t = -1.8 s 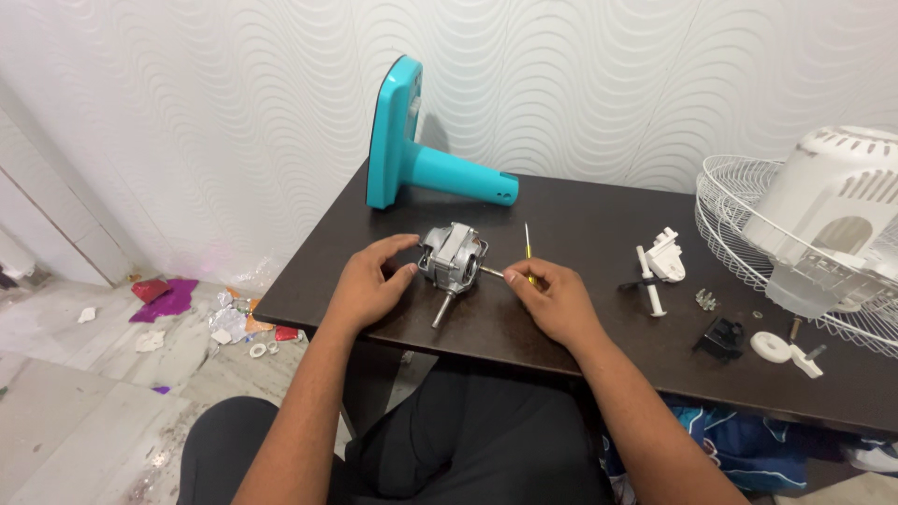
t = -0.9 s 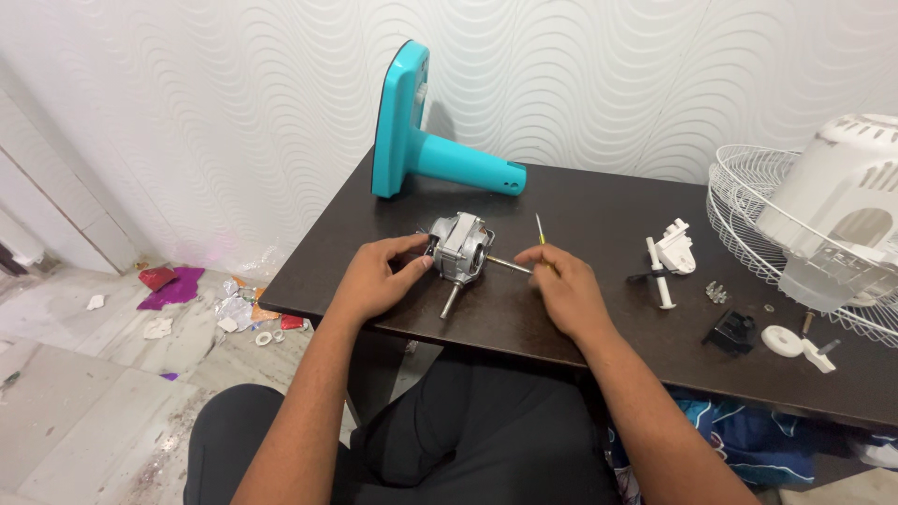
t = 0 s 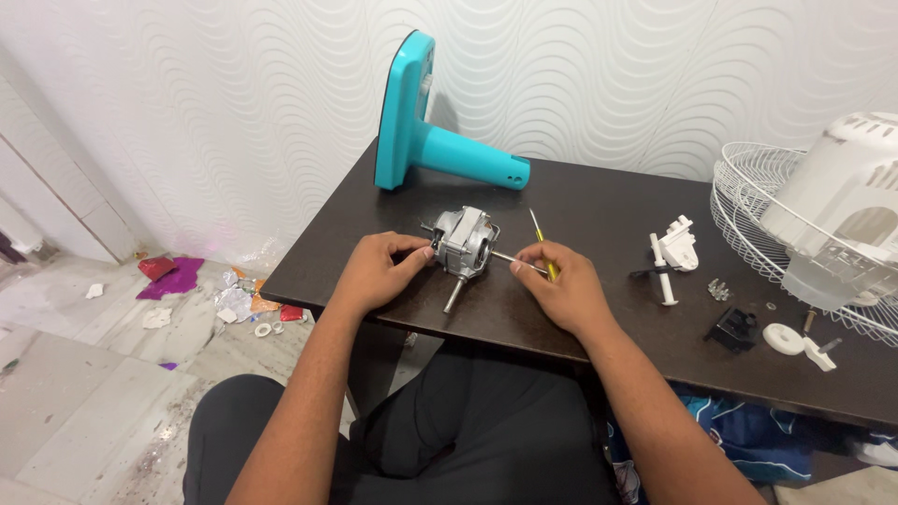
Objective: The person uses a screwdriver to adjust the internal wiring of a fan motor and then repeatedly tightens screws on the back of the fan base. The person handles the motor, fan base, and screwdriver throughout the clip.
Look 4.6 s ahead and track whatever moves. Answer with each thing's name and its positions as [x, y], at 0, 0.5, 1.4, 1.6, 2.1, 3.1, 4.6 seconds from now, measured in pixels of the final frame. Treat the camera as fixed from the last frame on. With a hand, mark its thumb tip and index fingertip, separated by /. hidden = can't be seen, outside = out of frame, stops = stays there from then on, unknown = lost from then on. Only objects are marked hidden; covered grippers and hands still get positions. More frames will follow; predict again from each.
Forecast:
left hand: [428, 252]/[427, 245] [427, 254]/[427, 245] [426, 254]/[427, 244] [427, 254]/[427, 245] [428, 255]/[428, 246] [429, 257]/[428, 248] [431, 274]/[429, 234]
right hand: [517, 269]/[520, 264] [532, 250]/[529, 264] [518, 270]/[524, 268] [517, 265]/[523, 268] [517, 265]/[523, 274] [527, 253]/[522, 276] [525, 253]/[530, 267]

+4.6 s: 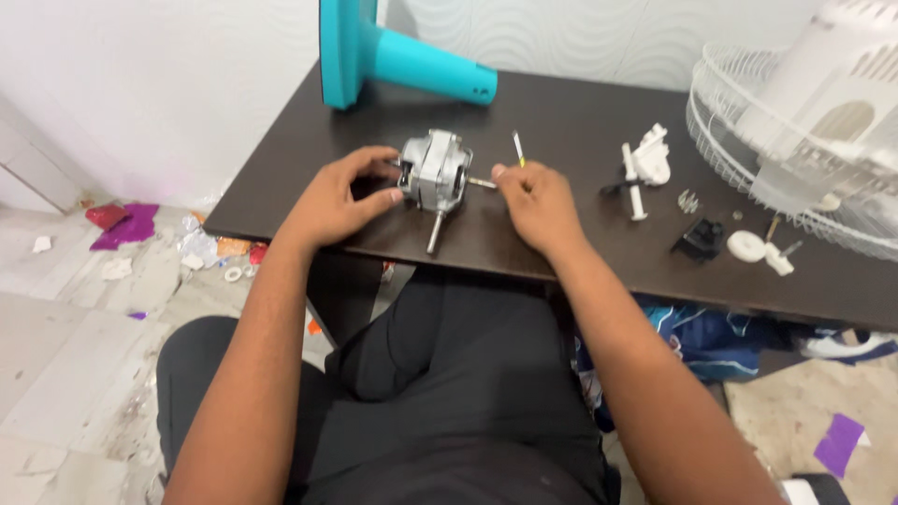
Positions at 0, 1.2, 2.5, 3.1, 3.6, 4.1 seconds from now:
metal fan motor: [434, 171] [431, 173] [434, 172] [451, 178] [565, 117] [566, 120]
yellow screwdriver: [522, 160] [522, 160] [522, 160] [517, 160] [561, 133] [547, 148]
left hand: [395, 197]/[391, 153] [391, 195]/[390, 150] [382, 193]/[392, 154] [413, 203]/[412, 162] [512, 162]/[519, 123] [351, 84]/[267, 38]
right hand: [495, 170]/[500, 186] [486, 197]/[496, 199] [483, 187]/[494, 167] [482, 207]/[485, 157] [518, 156]/[532, 120] [514, 175]/[531, 136]

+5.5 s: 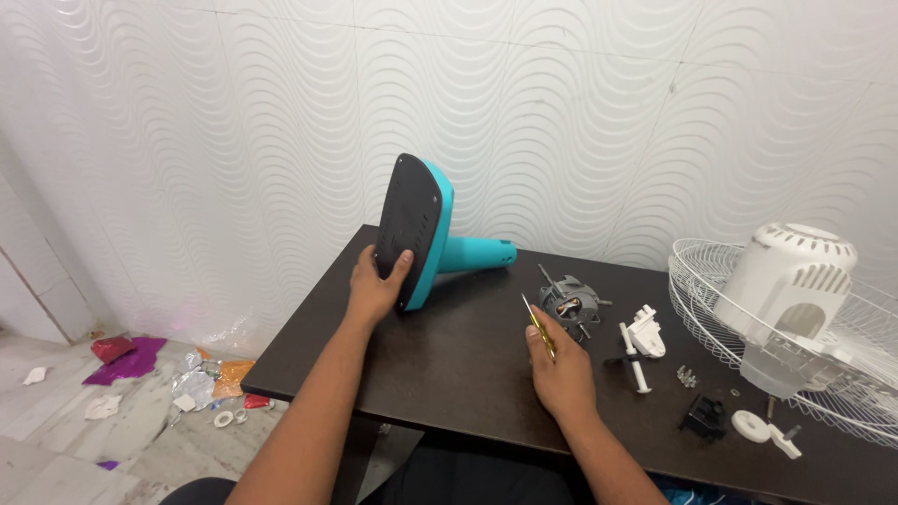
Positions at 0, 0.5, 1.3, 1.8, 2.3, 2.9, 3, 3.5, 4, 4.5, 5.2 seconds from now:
teal fan base with black bottom: [418, 233] [441, 238] [490, 267] [437, 264] [432, 255] stops
yellow screwdriver: [540, 330] [553, 304] [549, 340] [547, 319] [447, 332] [430, 333] [431, 335] [431, 333] [432, 329] [430, 332] [422, 329]
left hand: [410, 257]/[370, 246] [441, 281]/[367, 247] [441, 288]/[439, 276] [404, 275]/[388, 247] [406, 267]/[376, 264] [411, 272]/[405, 283] [412, 272]/[404, 283] stops
right hand: [532, 327]/[533, 308] [549, 333]/[540, 303] [530, 336]/[534, 322] [537, 338]/[551, 302] [445, 330]/[444, 326] [441, 332]/[437, 341] [442, 330]/[436, 339] [442, 327]/[437, 343] [438, 331]/[438, 328] [439, 327]/[440, 326] [427, 340]/[430, 329]

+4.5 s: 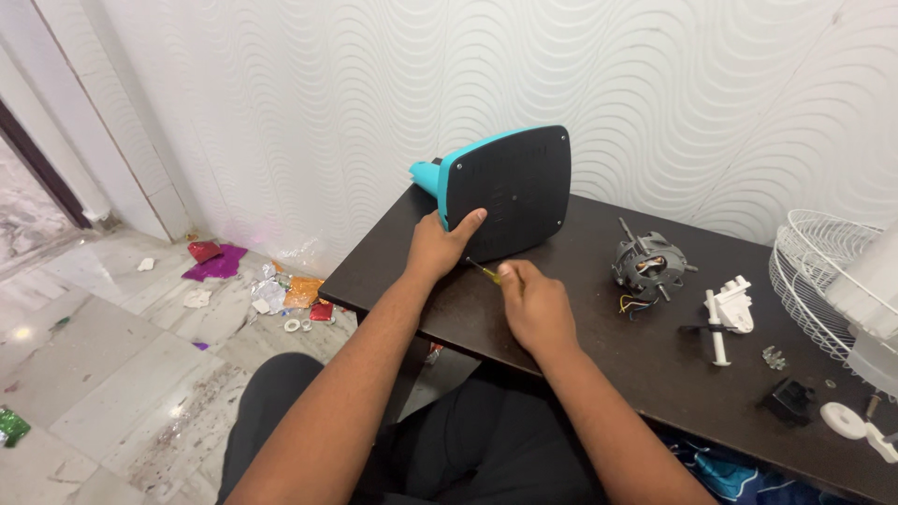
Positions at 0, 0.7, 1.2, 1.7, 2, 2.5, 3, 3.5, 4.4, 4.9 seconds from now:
yellow screwdriver: [491, 275] [483, 270] [499, 278] [511, 281] [491, 274] [491, 276] [500, 276] [505, 279] stops

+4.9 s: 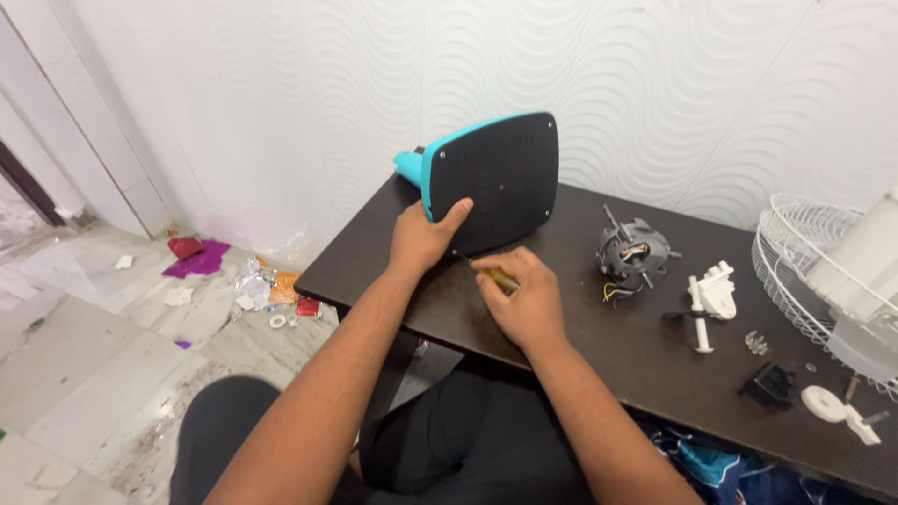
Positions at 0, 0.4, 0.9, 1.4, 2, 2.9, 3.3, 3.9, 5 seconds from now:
teal fan base with black bottom: [491, 184] [492, 185] [499, 192] [519, 201] [516, 201] [518, 203] [522, 205] [522, 200] [514, 201]
yellow screwdriver: [491, 272] [501, 267] [469, 290] stops
left hand: [469, 203]/[450, 206] [471, 205]/[453, 214] [478, 213]/[456, 219] [489, 236]/[473, 235] [486, 236]/[473, 229] [487, 235]/[471, 235] [491, 237]/[472, 236] [491, 235]/[471, 231] [484, 239]/[464, 237]
right hand: [482, 277]/[478, 264] [495, 263]/[492, 254] [472, 287]/[474, 281] [474, 276]/[483, 273] [469, 275]/[484, 283] [477, 278]/[483, 275] [476, 276]/[488, 282] [478, 277]/[488, 281] [472, 283]/[483, 284]

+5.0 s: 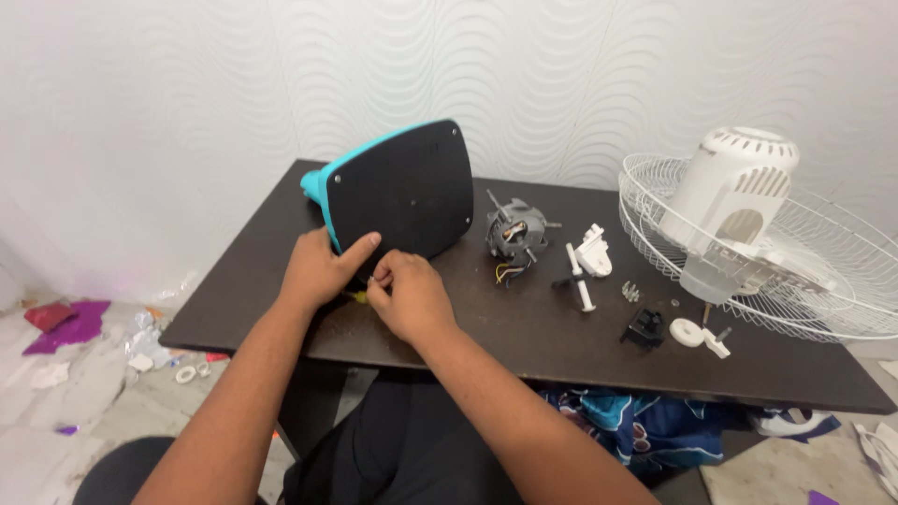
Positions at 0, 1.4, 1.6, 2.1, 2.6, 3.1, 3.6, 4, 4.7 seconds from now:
small metal screw: hidden hidden hidden [453, 271] [639, 312] [660, 310] [645, 301] [644, 307] [646, 313]
right hand: [372, 286]/[383, 284] [378, 278]/[387, 281] [386, 281]/[388, 279] [454, 276]/[455, 265] [646, 313]/[648, 316] [670, 310]/[667, 307] [648, 309]/[651, 308] [647, 311]/[650, 307] [652, 318]/[652, 312]

